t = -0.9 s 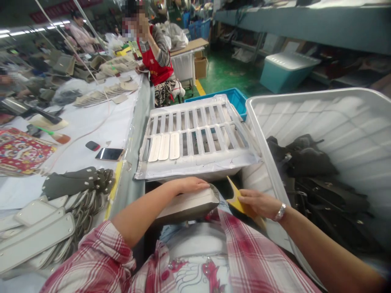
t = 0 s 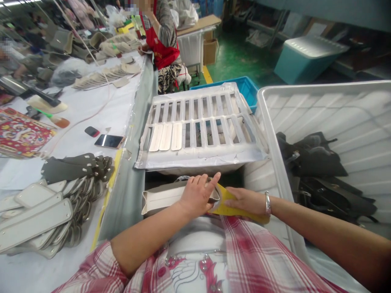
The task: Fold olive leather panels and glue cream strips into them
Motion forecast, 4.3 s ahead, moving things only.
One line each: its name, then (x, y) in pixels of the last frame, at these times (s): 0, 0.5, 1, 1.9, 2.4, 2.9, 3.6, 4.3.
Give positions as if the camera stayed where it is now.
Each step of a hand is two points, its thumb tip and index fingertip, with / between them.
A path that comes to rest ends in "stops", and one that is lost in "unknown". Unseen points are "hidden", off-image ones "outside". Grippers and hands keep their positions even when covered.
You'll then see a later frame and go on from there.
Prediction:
yellow plastic forked tool: (231, 204) (225, 203) (223, 202) (220, 205) (221, 195) (231, 201) (232, 214) (205, 196)
olive leather bag with cream base: (177, 199) (174, 198) (173, 196) (176, 196) (177, 191) (174, 195) (174, 198) (173, 198)
left hand: (212, 202)/(218, 174) (209, 201)/(218, 174) (208, 199)/(217, 176) (212, 215)/(210, 177) (214, 209)/(210, 175) (212, 209)/(207, 177) stops
right hand: (225, 202)/(223, 203) (219, 200)/(218, 200) (218, 199)/(216, 198) (216, 200)/(215, 202) (216, 193)/(215, 195) (225, 197)/(225, 204) (230, 217)/(233, 219) (214, 197)/(218, 193)

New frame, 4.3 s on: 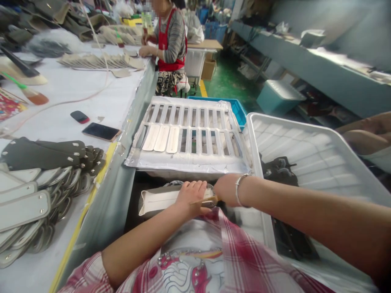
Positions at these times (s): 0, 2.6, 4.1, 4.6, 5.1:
yellow plastic forked tool: (211, 199) (209, 173) (142, 175) (150, 179) (159, 185)
left hand: (212, 210)/(207, 182) (206, 213)/(201, 186) (140, 199)/(150, 202) unknown
right hand: (219, 201)/(226, 197) (203, 177)/(204, 180) (125, 194)/(136, 187) (130, 192)/(141, 187) (137, 187)/(148, 187)

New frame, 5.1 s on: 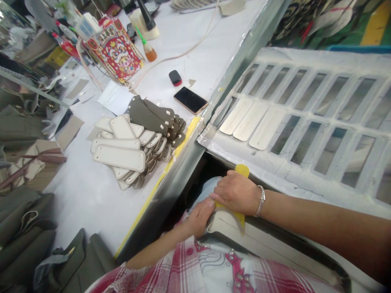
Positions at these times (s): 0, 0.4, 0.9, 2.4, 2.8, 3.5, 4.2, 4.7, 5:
yellow plastic forked tool: (238, 208) (251, 226) outside outside (198, 282) (195, 268) (207, 256) (209, 258) (209, 259)
olive leather bag with cream base: (270, 254) (271, 258) (252, 252) (274, 273) (268, 273) (277, 268) (288, 287) (288, 282) (289, 279)
right hand: (210, 194)/(221, 197) (229, 201)/(239, 207) (289, 289)/(283, 274) outside/(215, 289) (196, 267)/(191, 264) (197, 266)/(194, 260) (206, 253)/(202, 250) unknown

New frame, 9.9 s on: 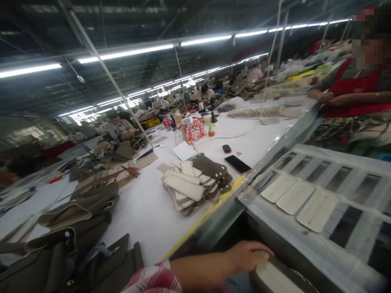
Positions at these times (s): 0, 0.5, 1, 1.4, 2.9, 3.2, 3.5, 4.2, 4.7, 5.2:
olive leather bag with cream base: (284, 279) outside stops
olive studded panel with cream backing: (183, 186) (175, 180) (193, 200) outside outside outside outside outside outside outside
left hand: (269, 258)/(273, 258) (185, 184)/(185, 185) (186, 201)/(187, 192) (255, 271)/(249, 258) (256, 261)/(247, 261) (255, 259)/(247, 261) (257, 259)/(248, 261) outside outside outside

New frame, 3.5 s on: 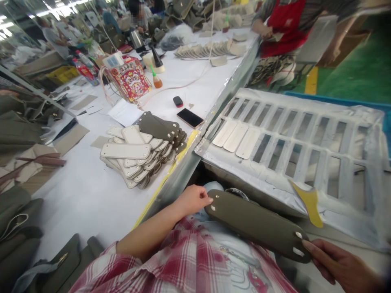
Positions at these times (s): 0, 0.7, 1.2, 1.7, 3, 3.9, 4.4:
left hand: (213, 200)/(207, 203) (301, 272)/(313, 234) (309, 267)/(312, 241) (311, 270)/(312, 241) (312, 271)/(312, 237) (207, 193)/(203, 196) (211, 200)/(206, 203)
right hand: (302, 242)/(312, 260) (316, 247)/(324, 264) (318, 248)/(328, 267) (317, 248)/(327, 266) (309, 248)/(328, 263) unknown

